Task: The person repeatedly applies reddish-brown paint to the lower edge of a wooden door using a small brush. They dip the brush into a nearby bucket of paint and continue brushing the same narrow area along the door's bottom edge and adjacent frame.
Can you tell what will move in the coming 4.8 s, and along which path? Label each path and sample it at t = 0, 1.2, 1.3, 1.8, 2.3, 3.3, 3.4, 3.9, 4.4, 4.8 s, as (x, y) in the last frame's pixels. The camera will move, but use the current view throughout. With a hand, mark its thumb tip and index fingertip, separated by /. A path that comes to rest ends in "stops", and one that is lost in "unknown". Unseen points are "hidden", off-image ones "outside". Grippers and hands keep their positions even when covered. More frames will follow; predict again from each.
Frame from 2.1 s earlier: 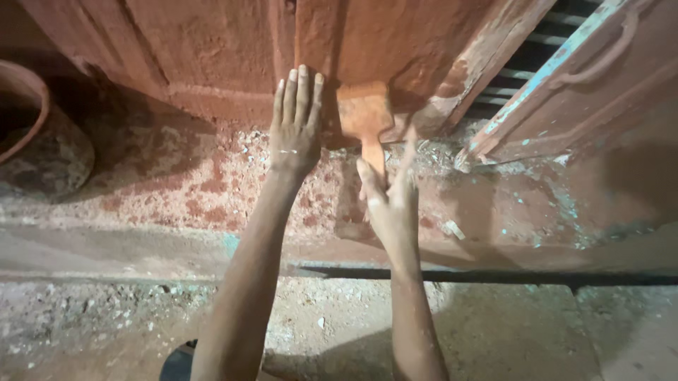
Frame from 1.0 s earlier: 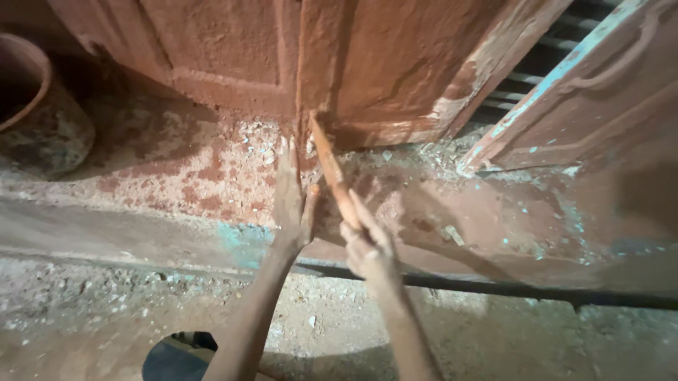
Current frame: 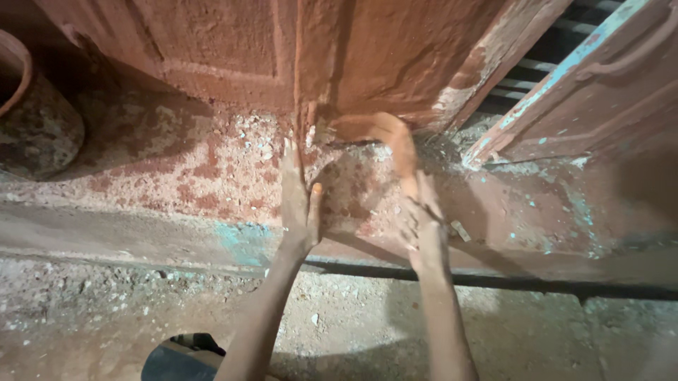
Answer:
paint-stained flat paintbrush: (404, 155) (399, 170) (345, 172) (410, 174) (341, 190) (349, 114) (373, 61) (334, 190) (366, 178) (400, 163)
left hand: (317, 184)/(292, 147) (319, 182)/(297, 144) (312, 181)/(294, 142) (280, 177)/(278, 138) (300, 181)/(294, 143) (322, 177)/(310, 140) (321, 178)/(309, 140) (284, 182)/(273, 141) (284, 192)/(273, 155) (277, 202)/(263, 164)
right hand: (408, 205)/(405, 198) (392, 209)/(401, 180) (360, 227)/(368, 187) (401, 219)/(409, 194) (347, 238)/(348, 207) (373, 183)/(367, 142) (396, 163)/(397, 109) (354, 234)/(354, 205) (360, 219)/(368, 189) (404, 213)/(397, 203)

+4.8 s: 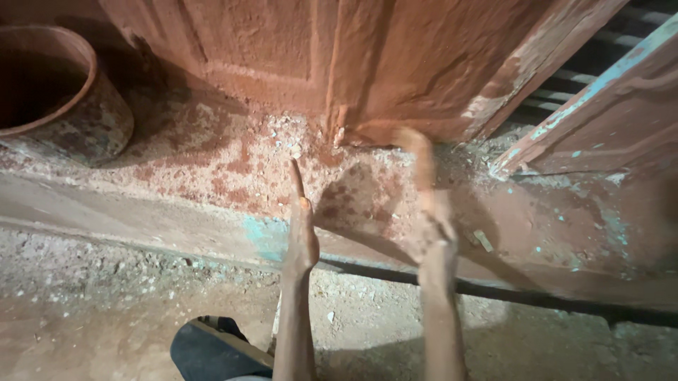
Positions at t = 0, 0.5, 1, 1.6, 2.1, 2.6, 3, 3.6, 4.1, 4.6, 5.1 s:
paint-stained flat paintbrush: (424, 169) (304, 181) (397, 177) (440, 182) (364, 177) (356, 185) (420, 168) (343, 174) (478, 173) (415, 159) (325, 173)
left hand: (302, 200)/(290, 163) (285, 209)/(271, 170) (304, 208)/(295, 170) (311, 202)/(301, 166) (302, 201)/(295, 168) (301, 198)/(293, 164) (300, 196)/(290, 163) (320, 200)/(313, 165) (320, 199)/(308, 161) (320, 200)/(307, 161) (326, 201)/(309, 163)
right hand: (425, 219)/(418, 208) (329, 245)/(333, 209) (390, 227)/(401, 199) (418, 227)/(429, 207) (376, 233)/(382, 206) (365, 237)/(374, 208) (415, 225)/(424, 207) (349, 233)/(360, 198) (460, 204)/(467, 188) (421, 206)/(426, 181) (345, 225)/(350, 193)

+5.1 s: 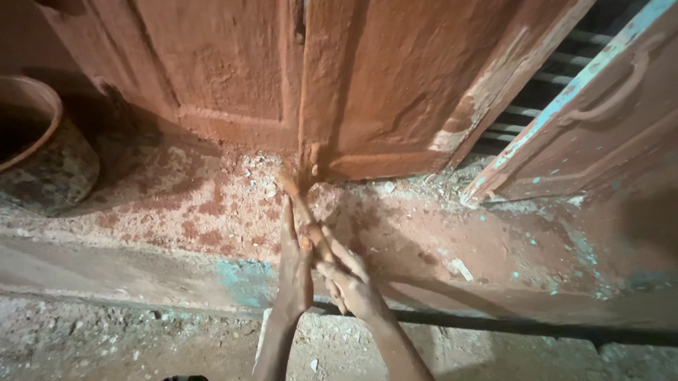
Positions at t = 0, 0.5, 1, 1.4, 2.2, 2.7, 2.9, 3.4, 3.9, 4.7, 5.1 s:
paint-stained flat paintbrush: (303, 211) (449, 198) (342, 205) (390, 201) (447, 112) (373, 189) (403, 96) (355, 218) (334, 174) (319, 226) (405, 187)
left hand: (304, 239)/(286, 201) (310, 239)/(290, 200) (300, 234)/(282, 196) (309, 231)/(289, 193) (375, 208)/(344, 166) (353, 205)/(323, 162) (348, 203)/(318, 159) (336, 200)/(309, 156) (325, 201)/(298, 163) (284, 219)/(265, 186) (307, 232)/(296, 193)
right hand: (325, 263)/(329, 229) (436, 236)/(443, 221) (363, 251)/(357, 224) (384, 239)/(388, 224) (432, 194)/(451, 145) (374, 228)/(377, 186) (394, 173)/(422, 127) (361, 265)/(363, 237) (340, 236)/(354, 193) (322, 279)/(330, 236) (401, 230)/(407, 208)

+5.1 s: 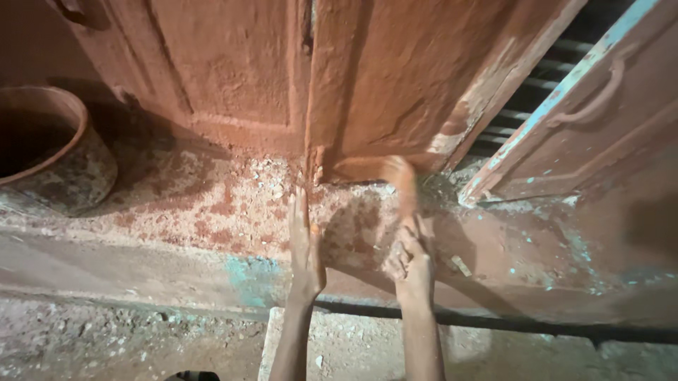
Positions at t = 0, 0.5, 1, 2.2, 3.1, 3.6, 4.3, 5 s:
paint-stained flat paintbrush: (406, 188) (314, 221) (368, 207) (408, 184) (407, 199) (332, 211) (336, 226) (323, 225)
left hand: (312, 231)/(301, 195) (304, 239)/(294, 203) (305, 239)/(293, 204) (305, 222)/(290, 188) (301, 226)/(287, 193) (304, 220)/(288, 185) (306, 227)/(290, 192) (279, 233)/(271, 198)
right hand: (403, 230)/(408, 209) (339, 263)/(335, 238) (368, 241)/(373, 216) (406, 224)/(413, 207) (390, 232)/(405, 210) (333, 244)/(345, 211) (342, 279)/(352, 244) (329, 274)/(337, 239)

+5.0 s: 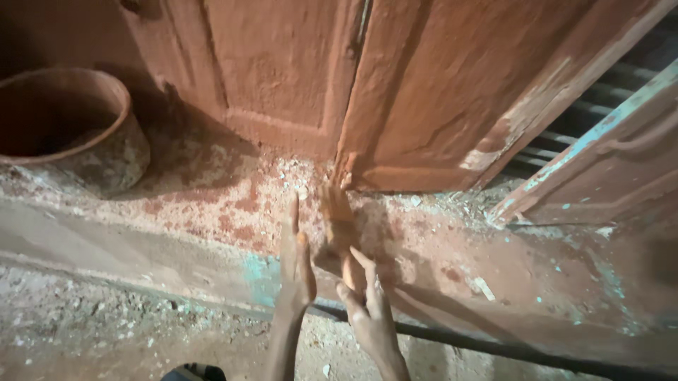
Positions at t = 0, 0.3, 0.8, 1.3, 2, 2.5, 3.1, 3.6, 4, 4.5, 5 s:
paint-stained flat paintbrush: (341, 231) (383, 222) (334, 220) (373, 203) (413, 228) (312, 231) (300, 233) (422, 229) (398, 228) (456, 221) (455, 202)
left hand: (298, 235)/(292, 198) (290, 251)/(283, 205) (278, 241)/(270, 201) (276, 239)/(267, 199) (282, 243)/(275, 207) (264, 267)/(253, 227) (272, 269)/(263, 229) (279, 274)/(266, 233) (296, 277)/(282, 236) (382, 247)/(355, 200) (374, 252)/(345, 206)
right hand: (342, 282)/(353, 247) (370, 265)/(391, 232) (334, 276)/(348, 243) (362, 253)/(382, 219) (392, 275)/(410, 248) (330, 286)/(342, 257) (317, 296)/(322, 258) (397, 268)/(425, 238) (396, 286)/(413, 249) (467, 269)/(473, 238) (452, 254)/(470, 227)

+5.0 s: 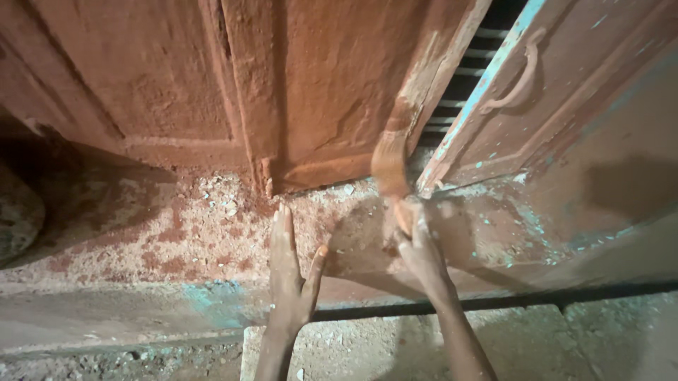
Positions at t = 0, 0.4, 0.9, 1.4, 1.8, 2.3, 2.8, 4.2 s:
paint-stained flat paintbrush: (393, 180) (425, 150) (396, 208) (340, 233) (281, 220) (186, 210) (200, 203) (176, 166)
round paint bucket: (15, 215) (15, 215) (15, 215) (44, 225) (63, 232) (185, 213) (185, 210) (146, 194)
left hand: (322, 249)/(284, 211) (330, 250)/(290, 210) (253, 254)/(212, 216) unknown
right hand: (401, 229)/(412, 200) (440, 199)/(440, 170) (399, 251)/(412, 229) (367, 286)/(368, 264) (338, 273)/(330, 254) (233, 208)/(222, 196) (213, 191)/(208, 181) (187, 151)/(187, 145)

